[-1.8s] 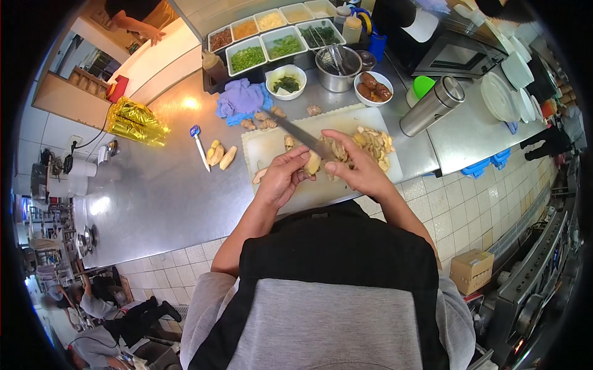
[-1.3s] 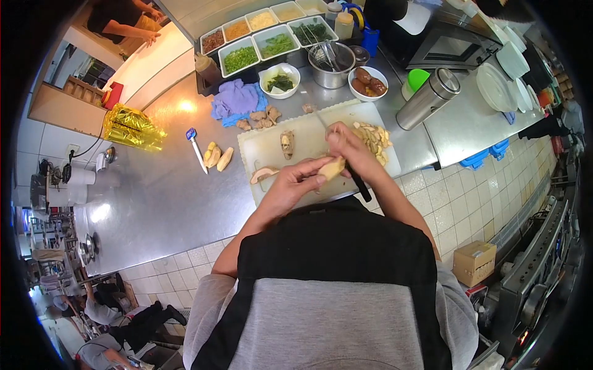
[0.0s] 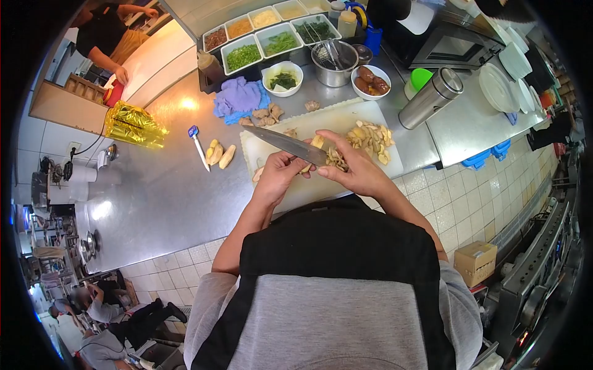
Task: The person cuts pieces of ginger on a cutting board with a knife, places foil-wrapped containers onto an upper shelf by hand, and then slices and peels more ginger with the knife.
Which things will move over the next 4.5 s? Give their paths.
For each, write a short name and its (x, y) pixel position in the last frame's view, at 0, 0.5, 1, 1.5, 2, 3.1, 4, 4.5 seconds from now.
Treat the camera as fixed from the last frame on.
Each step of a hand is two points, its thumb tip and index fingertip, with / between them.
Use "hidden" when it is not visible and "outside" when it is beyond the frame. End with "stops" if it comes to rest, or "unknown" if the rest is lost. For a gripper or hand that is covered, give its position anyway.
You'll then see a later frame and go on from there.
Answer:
kitchen knife with black handle: (304, 152) (318, 127) (325, 148) (325, 148) (325, 148) hidden hidden hidden
partly peeled piece of ginger: (315, 146) (291, 148) (256, 148) (256, 148) (256, 148) hidden hidden hidden
gold foil-wrapped container: (134, 134) (134, 134) (134, 134) (134, 134) (134, 134) (111, 229) (30, 216) (34, 178)
gold foil-wrapped container: hidden hidden (115, 125) (115, 125) (115, 125) (97, 212) (101, 217) (101, 217)
gold foil-wrapped container: (137, 117) (137, 117) (137, 117) (137, 117) (137, 117) (108, 210) (112, 216) (108, 220)
left hand: (307, 159)/(314, 147) (291, 159)/(286, 137) (231, 206)/(226, 192) (152, 244)/(143, 228) (130, 171)/(115, 160) (112, 241)/(98, 226) (33, 219)/(30, 219) (37, 181)/(36, 179)
right hand: (320, 172)/(323, 135) (325, 144)/(341, 130) (335, 128)/(333, 113) (164, 208)/(155, 193) (133, 100)/(141, 98) (105, 199)/(106, 205) (111, 231)/(110, 215) (108, 230)/(108, 216)

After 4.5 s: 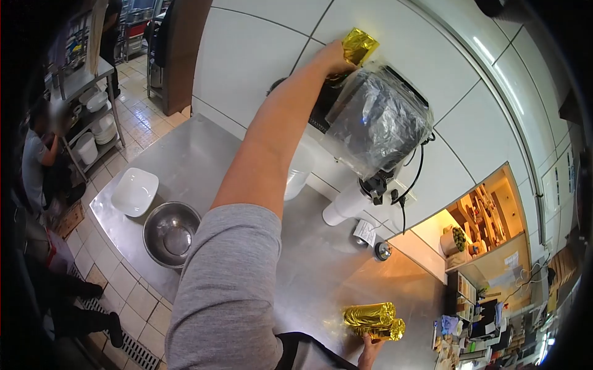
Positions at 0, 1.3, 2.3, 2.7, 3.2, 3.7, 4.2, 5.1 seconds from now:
gold foil-wrapped container: (355, 50) (366, 55) stops
gold foil-wrapped container: (369, 314) (385, 185) (347, 50) (338, 53) (338, 53) hidden hidden hidden
gold foil-wrapped container: (382, 330) (373, 326) (371, 313) (351, 319) (322, 186) (340, 56) (345, 59) (335, 58)
left hand: (360, 71)/(344, 52) (388, 280)/(380, 182) (347, 69)/(325, 39) (332, 307)/(349, 279) (323, 243)/(304, 167) (343, 77)/(318, 34) (345, 77)/(326, 37) (332, 82)/(325, 45)
right hand: (365, 335)/(384, 326) (384, 333)/(423, 312) (354, 321)/(372, 313) (334, 328)/(346, 316) (330, 330)/(352, 307) (338, 353)/(351, 345) stops

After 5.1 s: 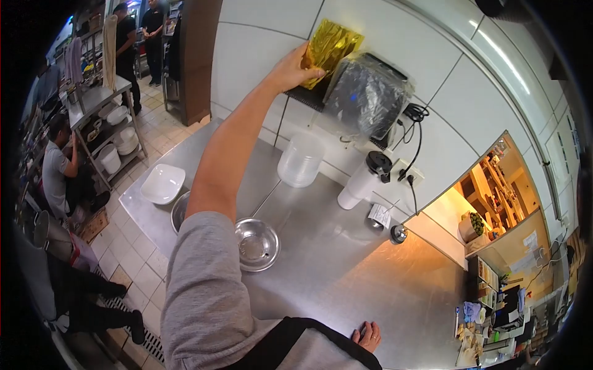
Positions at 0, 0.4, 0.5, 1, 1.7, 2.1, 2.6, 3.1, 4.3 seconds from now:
gold foil-wrapped container: (324, 53) (317, 51) (313, 49) (322, 50) (330, 51) (331, 54) (338, 51) (338, 51) hidden
left hand: (324, 72)/(316, 44) (318, 73)/(308, 48) (315, 69)/(304, 47) (319, 75)/(301, 46) (331, 74)/(312, 49) (325, 38)/(316, 47) (282, 51)/(273, 50) (341, 332)/(343, 326) (464, 353)/(464, 351)
right hand: (357, 333)/(368, 324) (356, 333)/(368, 324) (357, 333)/(368, 324) (356, 333)/(368, 324) (356, 333)/(368, 324) (356, 333)/(367, 325) (359, 334)/(370, 325) (383, 368)/(395, 360) outside

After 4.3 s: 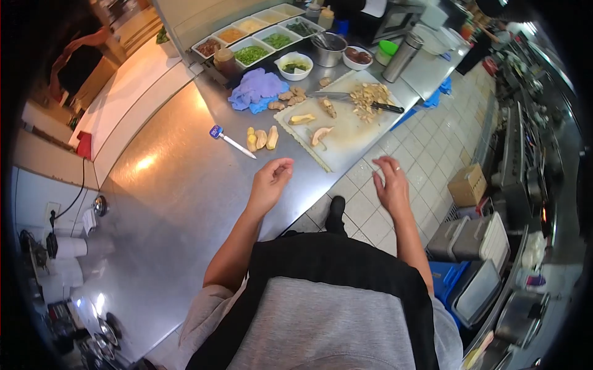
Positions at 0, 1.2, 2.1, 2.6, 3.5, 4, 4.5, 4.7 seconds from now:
kitchen knife with black handle: (357, 100) (358, 87) (357, 78) (351, 98) (362, 86) (355, 95) (375, 90) (361, 90)
partly peeled piece of ginger: (302, 118) (311, 111) (341, 95) (357, 93) (359, 97) (370, 94) (370, 99) (366, 102)
left hand: (290, 171)/(291, 164) (311, 121)/(303, 112) (334, 100)/(333, 99) (351, 99)/(347, 95) (352, 99)/(350, 98) (359, 102)/(363, 101) stops
right hand: (377, 174)/(378, 161) (373, 95)/(371, 91) (370, 92)/(362, 78) (367, 107)/(357, 86) (375, 98)/(365, 85) (370, 107)/(364, 87) (375, 87)/(369, 88) (374, 100)/(366, 83)

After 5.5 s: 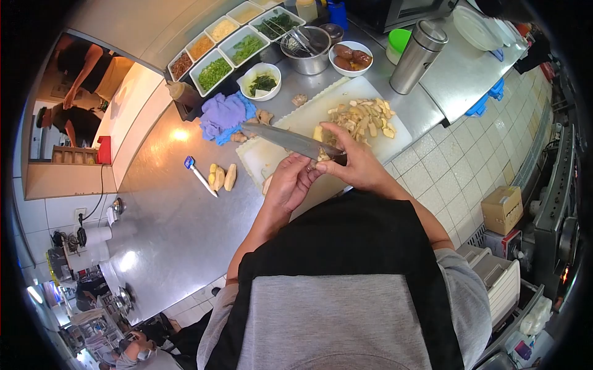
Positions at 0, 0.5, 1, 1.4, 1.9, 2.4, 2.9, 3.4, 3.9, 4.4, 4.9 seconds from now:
kitchen knife with black handle: (306, 146) (352, 166) (301, 152) (336, 149) (303, 146) (300, 152) (300, 150) (322, 142) (299, 152) (295, 154) (333, 138)
partly peeled piece of ginger: (320, 143) (325, 157) (285, 147) (302, 147) (321, 155) (320, 156) (313, 158) (322, 162) (318, 152) (314, 148) (320, 160)
left hand: (304, 155)/(313, 146) (321, 168)/(332, 158) (283, 151)/(285, 139) (298, 158)/(302, 145) (308, 157)/(313, 146) (307, 163)/(312, 154) (301, 157)/(310, 148) (315, 166)/(324, 159) (304, 162)/(313, 155) (300, 156)/(308, 143) (309, 160)/(317, 147)
right hand: (320, 167)/(326, 126) (335, 143)/(332, 132) (312, 170)/(305, 142) (326, 145)/(317, 129) (318, 166)/(321, 126) (317, 171)/(318, 138) (315, 169)/(319, 131) (319, 155)/(324, 135) (313, 170)/(321, 137) (315, 174)/(320, 132) (319, 145)/(326, 126)

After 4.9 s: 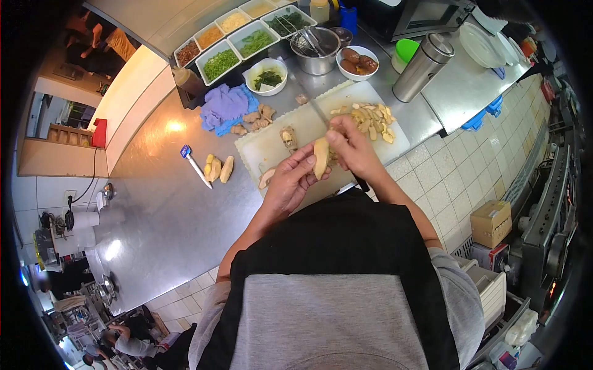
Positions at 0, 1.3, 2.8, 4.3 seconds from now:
kitchen knife with black handle: (335, 137) (295, 160) (322, 133) (348, 156)
partly peeled piece of ginger: (321, 157) (313, 146) hidden (227, 202)
left hand: (311, 156)/(319, 144) (301, 149)/(310, 137) (242, 167)/(226, 154) (264, 179)/(261, 167)
right hand: (322, 143)/(329, 125) (313, 178)/(318, 124) (324, 142)/(322, 132) (379, 162)/(384, 162)

